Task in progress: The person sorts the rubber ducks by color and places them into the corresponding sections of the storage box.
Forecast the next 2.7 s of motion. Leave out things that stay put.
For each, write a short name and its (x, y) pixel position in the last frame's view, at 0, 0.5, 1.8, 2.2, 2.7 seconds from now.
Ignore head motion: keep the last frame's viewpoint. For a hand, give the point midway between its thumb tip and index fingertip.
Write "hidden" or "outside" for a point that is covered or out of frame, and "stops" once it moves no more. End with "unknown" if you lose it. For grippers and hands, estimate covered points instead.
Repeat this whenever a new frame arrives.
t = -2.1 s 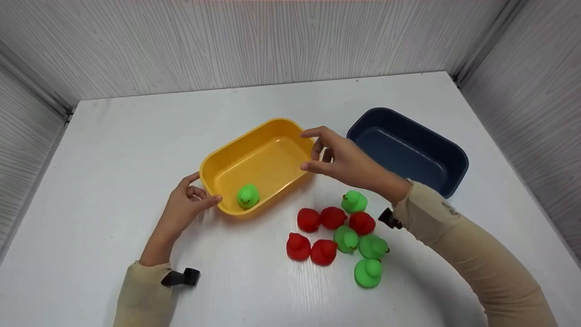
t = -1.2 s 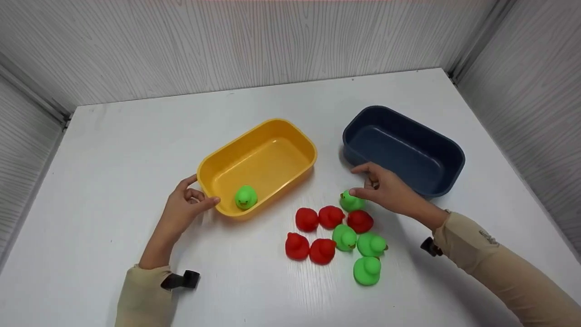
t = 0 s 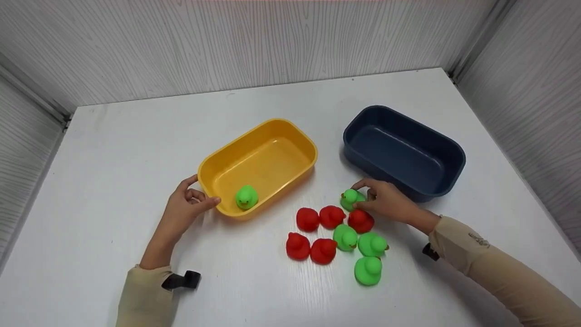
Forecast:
green rubber duck: (352, 200) (352, 200) (320, 154) (296, 142) (283, 140)
right hand: (348, 195) (347, 196) (318, 150) (295, 139) (280, 136)

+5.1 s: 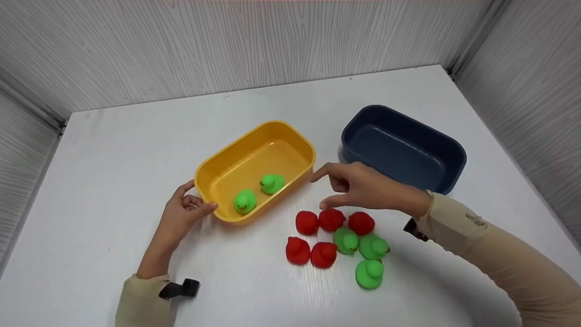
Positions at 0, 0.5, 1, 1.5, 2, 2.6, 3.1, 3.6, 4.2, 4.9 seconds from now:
green rubber duck: (373, 247) (373, 247) (373, 247) (373, 247) (373, 247) (374, 248) (381, 224) (374, 189) (344, 154) (305, 148)
right hand: (313, 192) (355, 202) (379, 222) (380, 241) (378, 246) (379, 243) (386, 222) (380, 189) (348, 153) (308, 144)

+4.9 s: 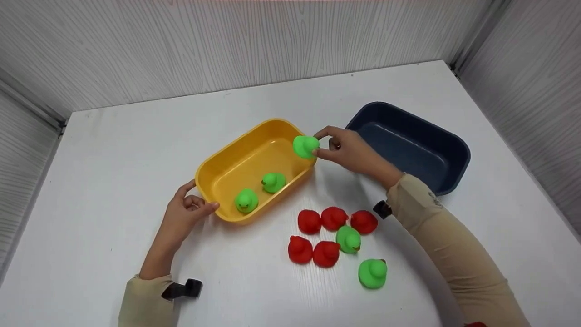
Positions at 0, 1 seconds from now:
green rubber duck: (306, 146) (296, 156)
right hand: (310, 143) (299, 150)

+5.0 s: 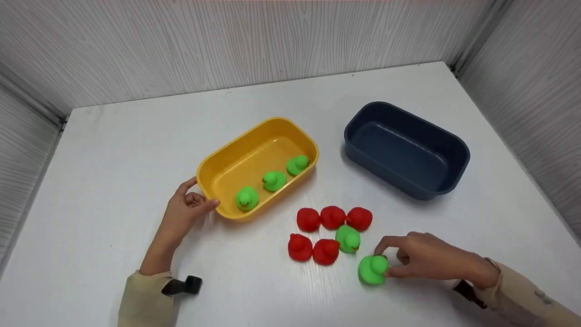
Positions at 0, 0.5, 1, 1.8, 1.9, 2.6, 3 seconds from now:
green rubber duck: (373, 269) (370, 245) (355, 224) (308, 185) (300, 178) (257, 158) (245, 151)
right hand: (377, 264) (374, 241) (360, 219) (316, 180) (308, 173) (263, 152) (249, 146)

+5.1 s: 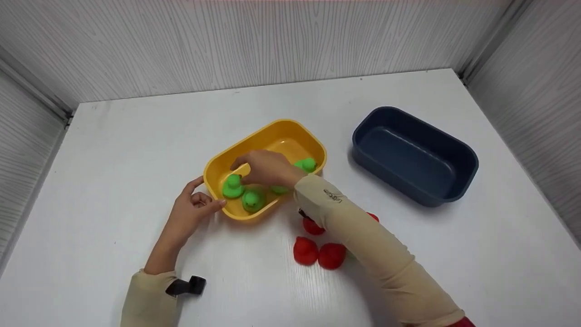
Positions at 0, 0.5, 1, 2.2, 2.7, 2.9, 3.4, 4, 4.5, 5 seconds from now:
green rubber duck: (354, 247) (354, 247) (354, 247) (354, 247) (355, 244) (355, 244) (357, 244) (361, 232) (346, 206) (342, 184)
right hand: (233, 174) (255, 167) (292, 177) (358, 242) (356, 245) (355, 244) (358, 245) (363, 234) (348, 209) (343, 187)

